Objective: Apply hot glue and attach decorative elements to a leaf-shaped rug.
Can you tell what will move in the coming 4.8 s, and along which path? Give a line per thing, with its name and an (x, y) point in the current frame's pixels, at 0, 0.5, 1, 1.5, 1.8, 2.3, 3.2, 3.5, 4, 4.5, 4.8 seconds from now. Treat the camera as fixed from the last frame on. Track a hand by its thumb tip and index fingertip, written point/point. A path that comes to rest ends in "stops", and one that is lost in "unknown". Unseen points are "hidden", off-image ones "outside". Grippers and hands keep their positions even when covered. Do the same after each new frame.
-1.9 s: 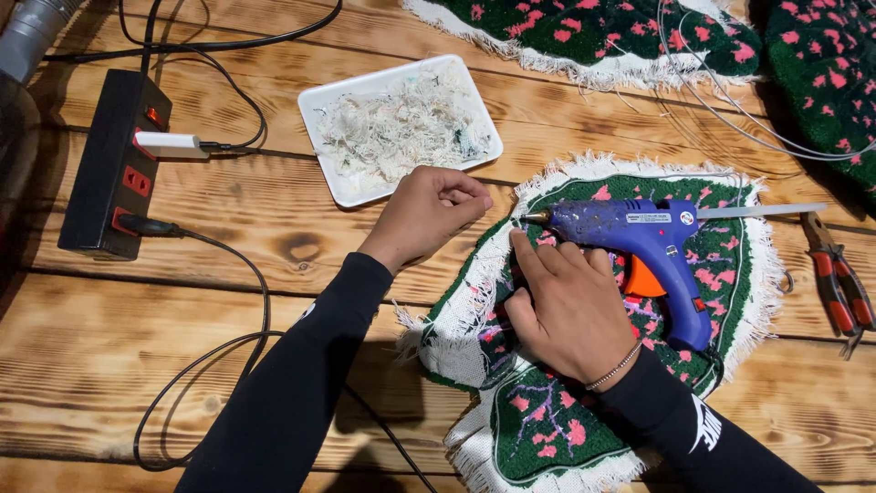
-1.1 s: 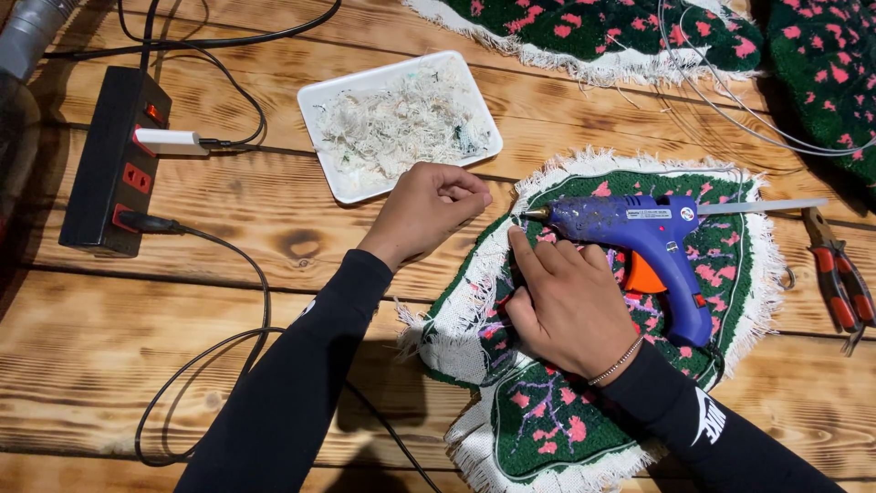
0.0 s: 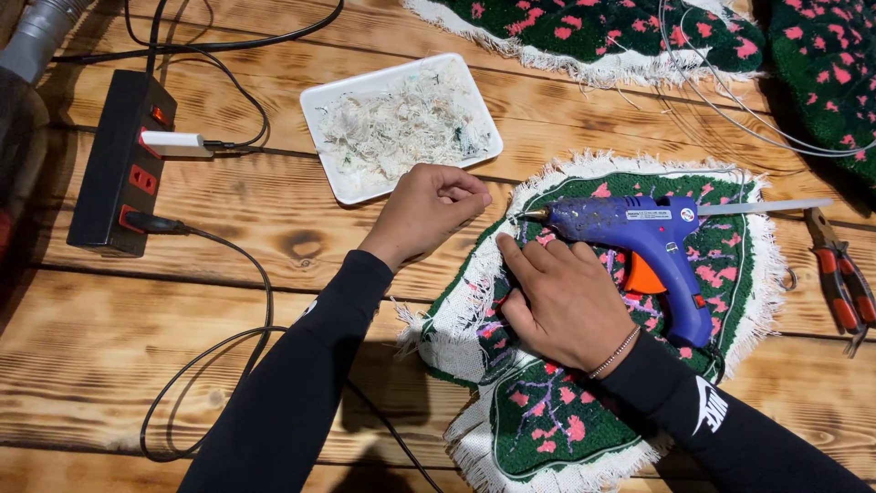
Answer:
blue hot glue gun: (646, 231) (646, 231) (646, 231) (649, 235) (653, 234) (657, 233) (654, 249) (655, 244) (655, 245) (660, 251) (656, 255)
left hand: (487, 203)/(482, 199) (496, 204)/(496, 199) (506, 197)/(509, 200) (515, 185)/(501, 199) (525, 189)/(504, 201) (516, 192)/(514, 175) (514, 186)/(515, 173) (522, 208)/(502, 212) (524, 231)/(507, 232) (518, 233)/(508, 240) (516, 226)/(505, 226)
right hand: (511, 296)/(505, 235) (638, 248)/(641, 261) (681, 267)/(696, 233) (669, 281)/(676, 247) (669, 282)/(667, 252) (664, 282)/(667, 252) (657, 302)/(662, 246) (653, 304)/(643, 267) (644, 299)/(638, 264) (643, 306)/(639, 267) (640, 309)/(639, 266)

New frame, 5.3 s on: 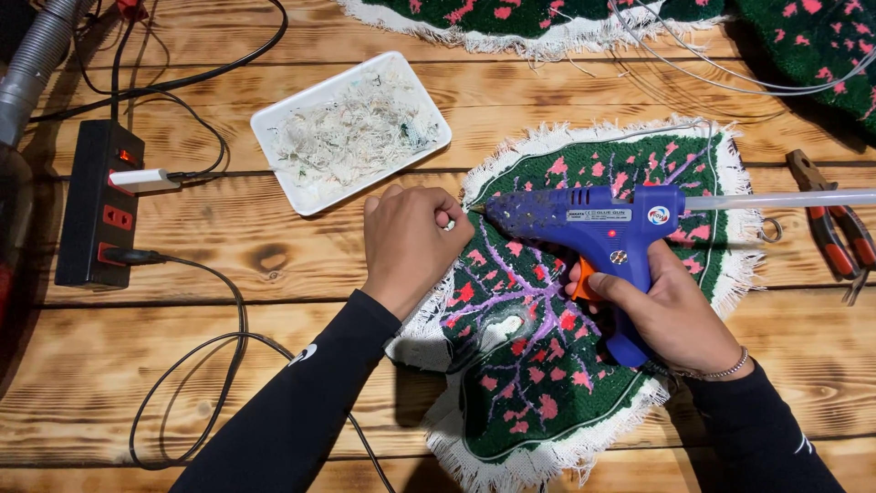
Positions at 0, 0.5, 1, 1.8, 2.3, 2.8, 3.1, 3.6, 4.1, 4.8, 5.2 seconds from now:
blue hot glue gun: (601, 231) (602, 232) (606, 230) (610, 228) (611, 224) (608, 227) (609, 229) (619, 222) (613, 215) stops
left hand: (462, 219)/(455, 226) (459, 221)/(451, 228) (458, 222)/(450, 228) (458, 224)/(450, 231) (457, 225)/(450, 231) (457, 226)/(450, 231) (459, 223)/(449, 226) (471, 175)/(455, 189) (463, 186)/(460, 191) (449, 166)/(462, 177) (449, 185)/(461, 176)
right hand: (598, 280)/(597, 247) (598, 281)/(599, 248) (601, 279)/(602, 254) (606, 279)/(607, 253) (605, 276)/(607, 251) (603, 280)/(600, 254) (607, 285)/(610, 248) (612, 274)/(616, 241) (609, 261)/(616, 235) (551, 205)/(561, 178) (481, 203)/(476, 191)

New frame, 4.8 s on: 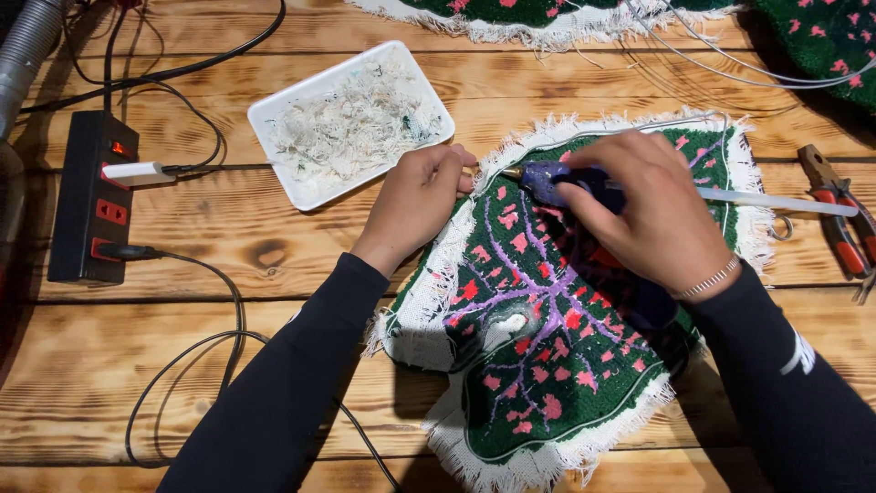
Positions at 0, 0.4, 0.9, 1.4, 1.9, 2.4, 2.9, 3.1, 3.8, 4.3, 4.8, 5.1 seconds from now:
blue hot glue gun: (619, 205) (629, 203) (629, 203) (629, 203) (629, 203) (629, 203) (629, 203) (629, 203) (629, 203) (629, 203) (629, 203) (636, 205)
left hand: (456, 155)/(469, 166) (456, 174)/(468, 166) (469, 224)/(472, 184) (476, 195)/(478, 184) (476, 192)/(480, 182) (469, 181)/(480, 181) (466, 176)/(482, 176) (465, 176)/(484, 176) (466, 160)/(475, 163) (506, 186)/(491, 190) (514, 227)/(501, 208) (490, 212)/(458, 171)
right hand: (562, 196)/(573, 167) (489, 194)/(484, 181) (503, 221)/(492, 209) (507, 239)/(489, 212) (505, 258)/(486, 207) (498, 263)/(487, 209) (498, 267)/(490, 211) (496, 266)/(486, 207) (561, 249)/(536, 231) (599, 207)/(590, 219) (721, 224)/(704, 243) (642, 268)/(688, 226)

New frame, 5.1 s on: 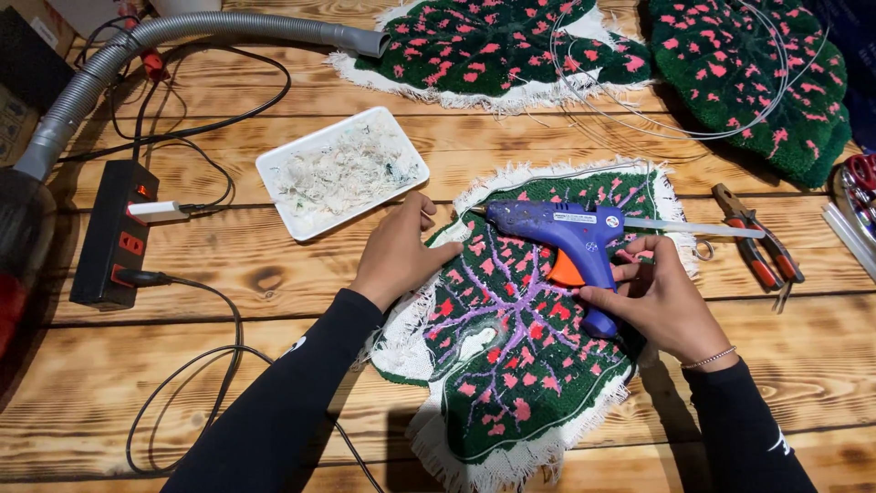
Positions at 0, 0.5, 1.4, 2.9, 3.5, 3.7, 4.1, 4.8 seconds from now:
blue hot glue gun: (574, 234) (576, 234) (676, 275) (574, 262) (548, 259) stops
green leaf-shaped rug with purple veins and white fringe: (521, 310) (519, 309) (547, 368) (537, 346) (526, 334) stops
left hand: (459, 247)/(431, 214) (462, 255)/(437, 212) outside (419, 282)/(417, 294) (416, 278)/(419, 285) stops
right hand: (590, 291)/(624, 255) (602, 289)/(598, 261) (711, 304)/(693, 308) (597, 273)/(573, 265) (570, 265)/(556, 270) (570, 269)/(557, 276) (572, 268)/(565, 274) (572, 268)/(564, 269)

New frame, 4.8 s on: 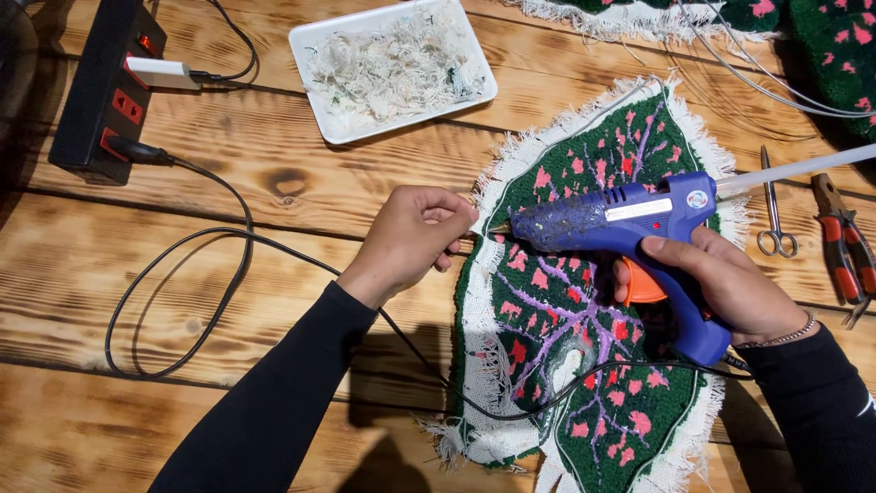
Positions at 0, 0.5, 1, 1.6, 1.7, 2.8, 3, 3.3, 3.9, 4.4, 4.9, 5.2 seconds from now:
blue hot glue gun: (639, 227) (644, 226) (642, 230) (642, 232) (642, 231) (655, 229) stops
left hand: (475, 215)/(476, 222) (476, 215)/(477, 223) (475, 215)/(476, 223) (476, 215)/(478, 225) (476, 215)/(477, 225) (500, 243)/(493, 248) (499, 247)/(489, 254) (505, 251)/(494, 242) (516, 281)/(491, 226) (521, 290)/(504, 231) (511, 286)/(491, 228) (520, 292)/(489, 234)
right hand: (654, 245)/(638, 244) (655, 244)/(638, 246) (655, 250)/(645, 252) (654, 251)/(649, 254) (649, 252)/(632, 267) (675, 239)/(624, 259) stops

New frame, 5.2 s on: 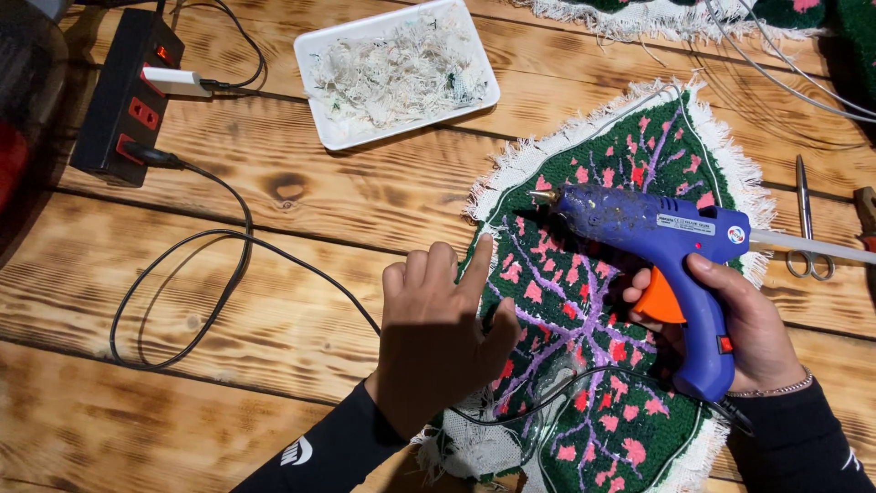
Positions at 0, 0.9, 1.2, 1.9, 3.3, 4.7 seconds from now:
left hand: (511, 301)/(484, 240) (508, 313)/(482, 241) (505, 315)/(479, 246) (499, 330)/(473, 258) (487, 349)/(457, 277) (486, 345)/(461, 279)

